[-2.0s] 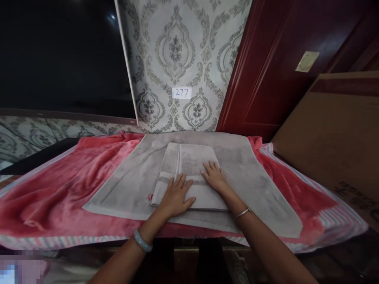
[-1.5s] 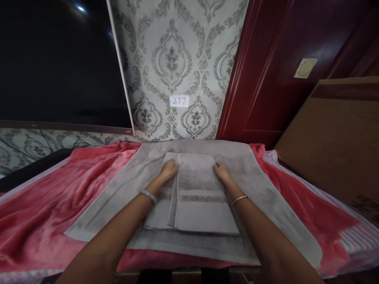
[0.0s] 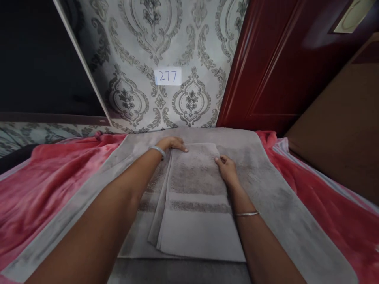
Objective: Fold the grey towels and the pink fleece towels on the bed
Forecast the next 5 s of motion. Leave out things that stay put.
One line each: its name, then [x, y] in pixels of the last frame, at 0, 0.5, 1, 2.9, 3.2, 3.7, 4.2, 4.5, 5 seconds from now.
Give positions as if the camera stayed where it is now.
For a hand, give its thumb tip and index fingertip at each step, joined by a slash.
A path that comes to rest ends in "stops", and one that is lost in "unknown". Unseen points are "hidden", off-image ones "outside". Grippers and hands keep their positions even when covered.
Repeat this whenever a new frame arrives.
folded grey towel with striped border: [195, 188] [195, 181] [197, 188] [138, 180] [171, 213] [170, 215] [180, 217] [179, 220] [178, 223]
left hand: [186, 153]/[184, 151] [185, 144]/[185, 139] [189, 169]/[189, 158] [70, 57]/[92, 85] [125, 167]/[124, 170] [135, 185]/[132, 185] [136, 200]/[137, 198] [145, 176]/[146, 162] [162, 177]/[161, 166]
right hand: [215, 158]/[213, 160] [212, 162]/[211, 158] [217, 188]/[219, 173] [252, 207]/[240, 183] [232, 180]/[226, 176] [215, 198]/[218, 179] [228, 200]/[226, 187] [210, 183]/[212, 166] [176, 183]/[180, 170]

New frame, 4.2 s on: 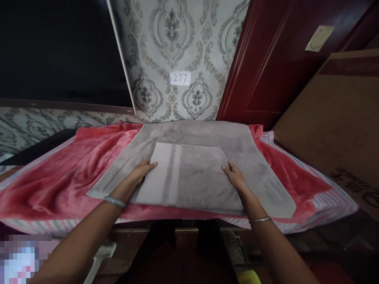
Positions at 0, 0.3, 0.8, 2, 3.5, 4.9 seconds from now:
left hand: [160, 162]/[158, 164] [164, 149]/[164, 141] [174, 153]/[172, 147] [175, 151]/[173, 146] [175, 190]/[174, 174] [159, 153]/[158, 152]
right hand: [221, 167]/[221, 161] [209, 156]/[211, 146] [185, 157]/[187, 150] [195, 179]/[200, 167] [230, 200]/[233, 185] [219, 157]/[219, 154]

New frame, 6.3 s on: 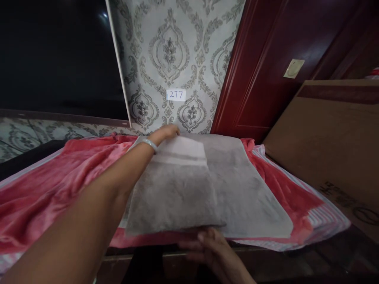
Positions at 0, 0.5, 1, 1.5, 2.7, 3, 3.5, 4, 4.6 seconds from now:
folded grey towel with striped border: [175, 180] [176, 187] [176, 187] [176, 188] [177, 192] [177, 190] [179, 186] stops
left hand: [174, 138]/[179, 135] [175, 169]/[175, 162] [164, 166]/[163, 160] [154, 157]/[152, 161] unknown

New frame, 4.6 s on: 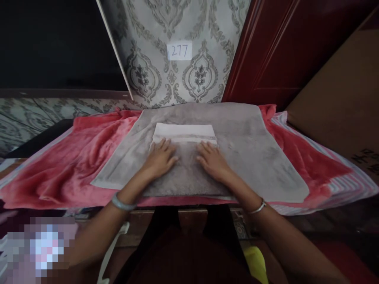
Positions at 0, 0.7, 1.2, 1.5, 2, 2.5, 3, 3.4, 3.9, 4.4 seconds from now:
left hand: [174, 158]/[174, 147] [159, 178]/[157, 165] [150, 175]/[146, 165] [150, 174]/[148, 163] [175, 197]/[180, 183] [173, 188]/[180, 179] [174, 186]/[180, 178] [169, 186]/[178, 176] [167, 192]/[175, 180] [169, 199]/[173, 196]
right hand: [199, 157]/[197, 147] [218, 182]/[218, 166] [230, 179]/[228, 165] [225, 181]/[224, 165] [213, 194]/[211, 180] [211, 187]/[205, 181] [192, 208]/[179, 201] [180, 192]/[175, 188] [183, 195]/[177, 196] [190, 211]/[175, 205]

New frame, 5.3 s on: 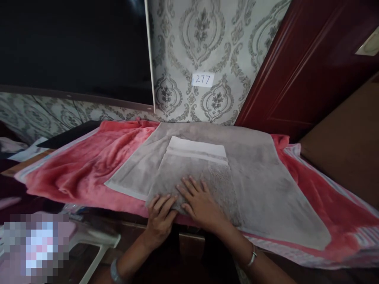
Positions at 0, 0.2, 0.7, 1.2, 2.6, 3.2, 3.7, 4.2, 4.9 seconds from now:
left hand: [172, 211]/[177, 215] [170, 211]/[176, 216] [169, 213]/[175, 219] [169, 212]/[172, 220] [173, 209]/[175, 210] [172, 209]/[177, 210] [193, 201]/[196, 185] [195, 208]/[196, 186] [155, 192]/[156, 182]
right hand: [182, 203]/[178, 186] [189, 187]/[183, 177] [191, 146]/[190, 141] [191, 145]/[191, 143] [220, 202]/[216, 191] [235, 210]/[234, 195] [236, 207]/[235, 193] [232, 204]/[229, 190] [237, 220]/[233, 195]

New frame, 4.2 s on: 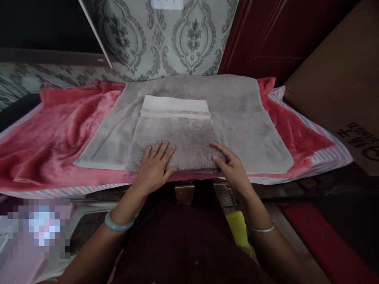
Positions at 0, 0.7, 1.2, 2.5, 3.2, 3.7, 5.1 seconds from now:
left hand: [177, 168]/[176, 148] [130, 162]/[132, 153] [134, 157]/[134, 145] [188, 159]/[183, 141] [188, 160]/[182, 141] [149, 151]/[149, 144] [161, 118]/[152, 111]
right hand: [211, 156]/[208, 145] [216, 168]/[213, 148] [216, 171]/[207, 155] [193, 151]/[189, 138] [179, 135]/[174, 124] [177, 133]/[174, 123] [181, 118]/[182, 110]

